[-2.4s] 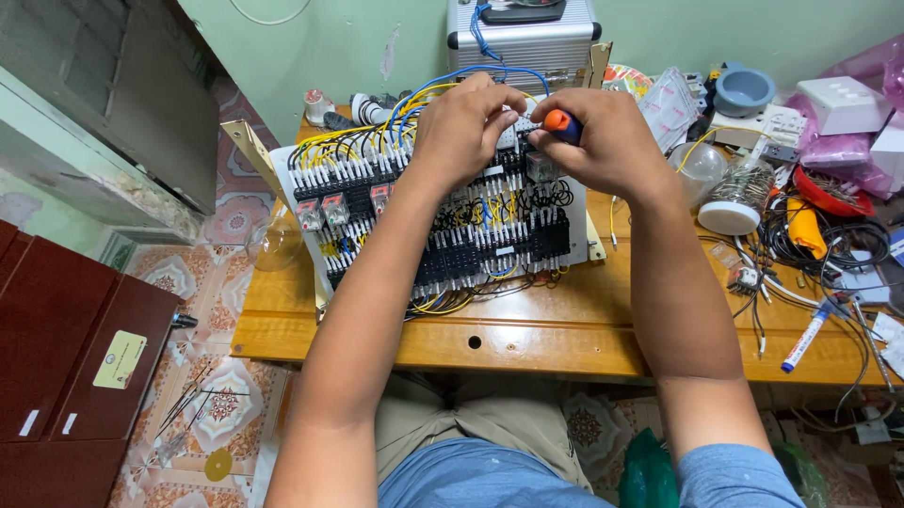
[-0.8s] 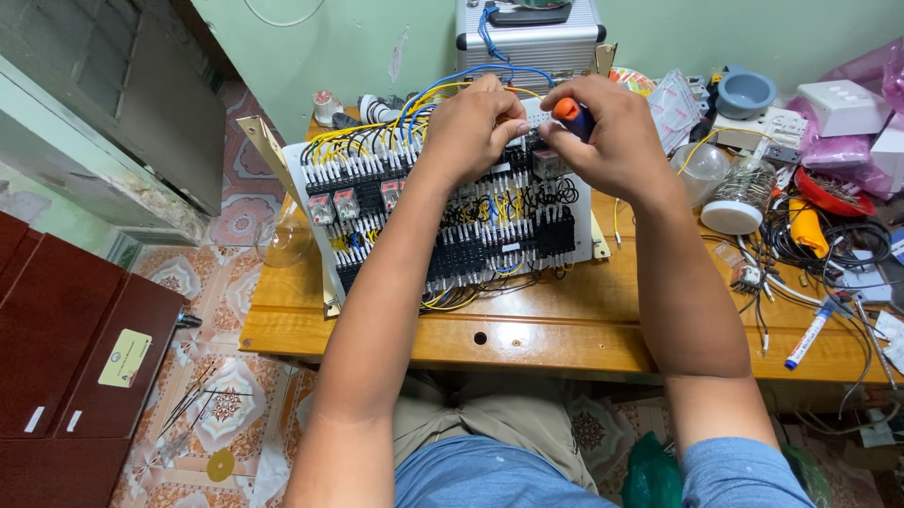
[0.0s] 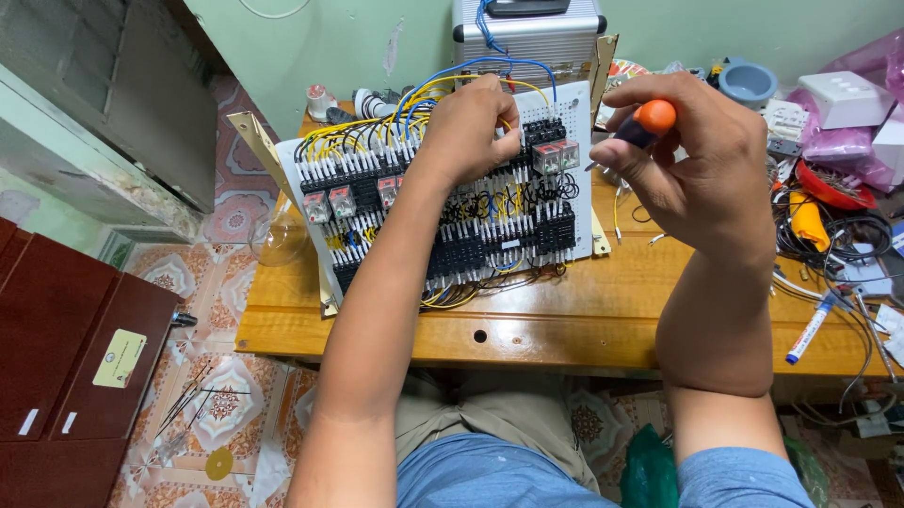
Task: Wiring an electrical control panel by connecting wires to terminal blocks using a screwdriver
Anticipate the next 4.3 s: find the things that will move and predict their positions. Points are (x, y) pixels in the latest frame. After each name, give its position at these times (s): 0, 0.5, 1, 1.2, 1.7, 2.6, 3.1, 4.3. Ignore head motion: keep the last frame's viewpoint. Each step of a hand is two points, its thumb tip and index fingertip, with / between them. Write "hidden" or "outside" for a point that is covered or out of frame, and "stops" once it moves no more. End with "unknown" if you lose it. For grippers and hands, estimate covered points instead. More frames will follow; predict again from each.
orange and blue screwdriver: (636, 130) (598, 148) (580, 178) (577, 179) (554, 196) (550, 163) (554, 163) (570, 168)
yellow wire with white ferrules: (514, 85) (512, 116) stops
left hand: (510, 133)/(509, 137) (527, 133)/(515, 130) (527, 129)/(517, 124) stops
right hand: (591, 144)/(615, 103) (583, 158)/(602, 129) (576, 198)/(598, 171) (569, 199)/(591, 173) (545, 225)/(562, 203) (546, 186)/(547, 165) (558, 175)/(556, 168) (577, 193)/(556, 175)

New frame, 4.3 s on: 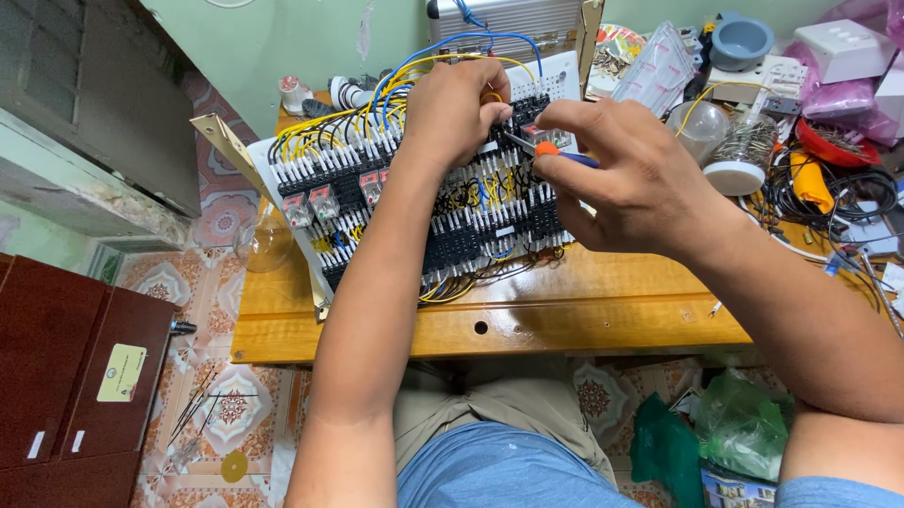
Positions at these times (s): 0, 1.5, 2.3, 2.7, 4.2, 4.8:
left hand: (507, 110)/(500, 102) (504, 111)/(502, 90) stops
right hand: (566, 180)/(543, 163) (559, 162)/(555, 157) (550, 166)/(545, 158) (551, 157)/(550, 149) (553, 152)/(549, 145) (560, 166)/(544, 160)

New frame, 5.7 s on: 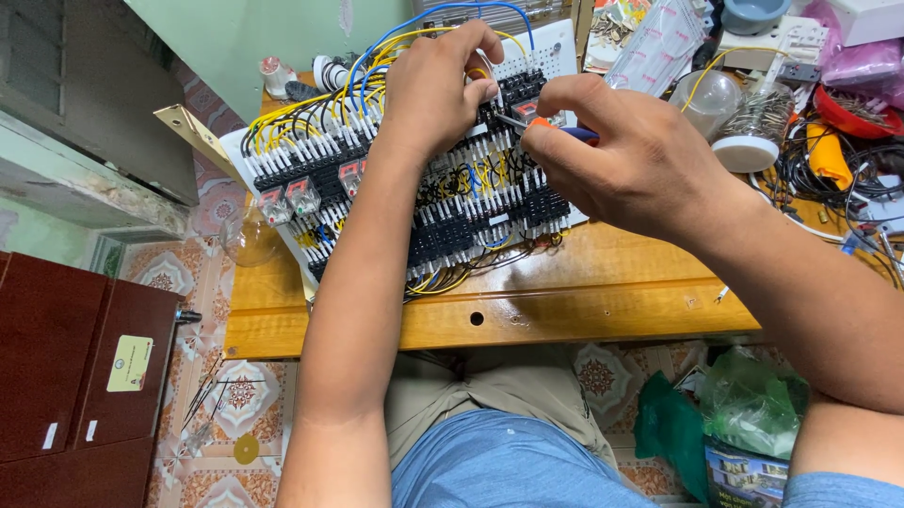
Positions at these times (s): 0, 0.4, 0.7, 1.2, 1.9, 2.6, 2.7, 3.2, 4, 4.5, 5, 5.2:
orange and blue screwdriver: (551, 130) (549, 130) (560, 132) (546, 130) (623, 87) (538, 101) (533, 106) (528, 111) (542, 166) (536, 132) (508, 148) (498, 144)
right hand: (552, 139)/(541, 139) (548, 139)/(539, 139) (539, 142)/(534, 134) (536, 145)/(530, 134) (618, 83)/(630, 60) (547, 106)/(541, 105) (543, 106)/(537, 109) (537, 111)/(529, 114) (538, 228)/(554, 152) (531, 156)/(549, 127) (513, 177)/(520, 135) (530, 163)/(517, 130)

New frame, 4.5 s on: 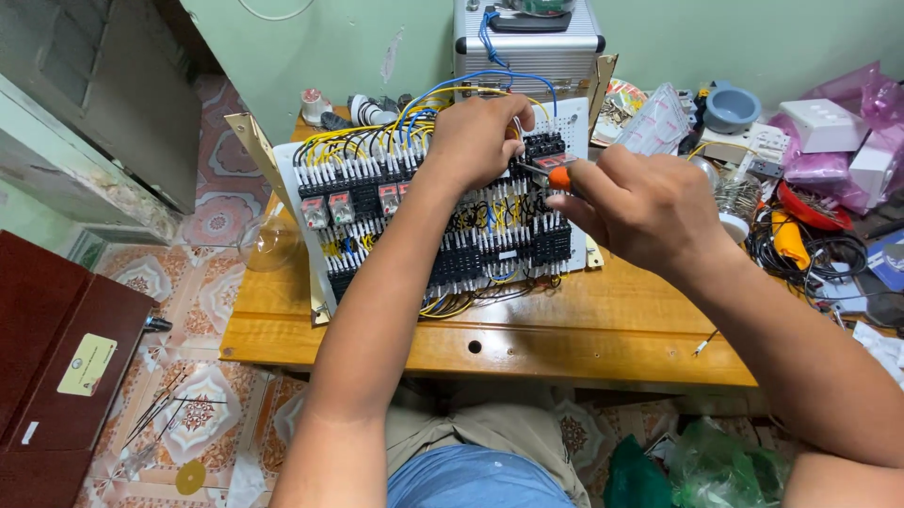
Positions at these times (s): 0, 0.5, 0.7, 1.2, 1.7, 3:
orange and blue screwdriver: (561, 178) (535, 188) (527, 184) (545, 185) (549, 184) (554, 187)
left hand: (520, 147)/(526, 131) (518, 147)/(522, 132) (519, 146)/(523, 132) (519, 146)/(522, 131) (518, 145)/(521, 132) (516, 130)/(512, 115)
right hand: (554, 197)/(572, 175) (536, 212)/(547, 179) (552, 203)/(545, 174) (557, 200)/(549, 171) (541, 198)/(562, 172) (553, 197)/(554, 172)

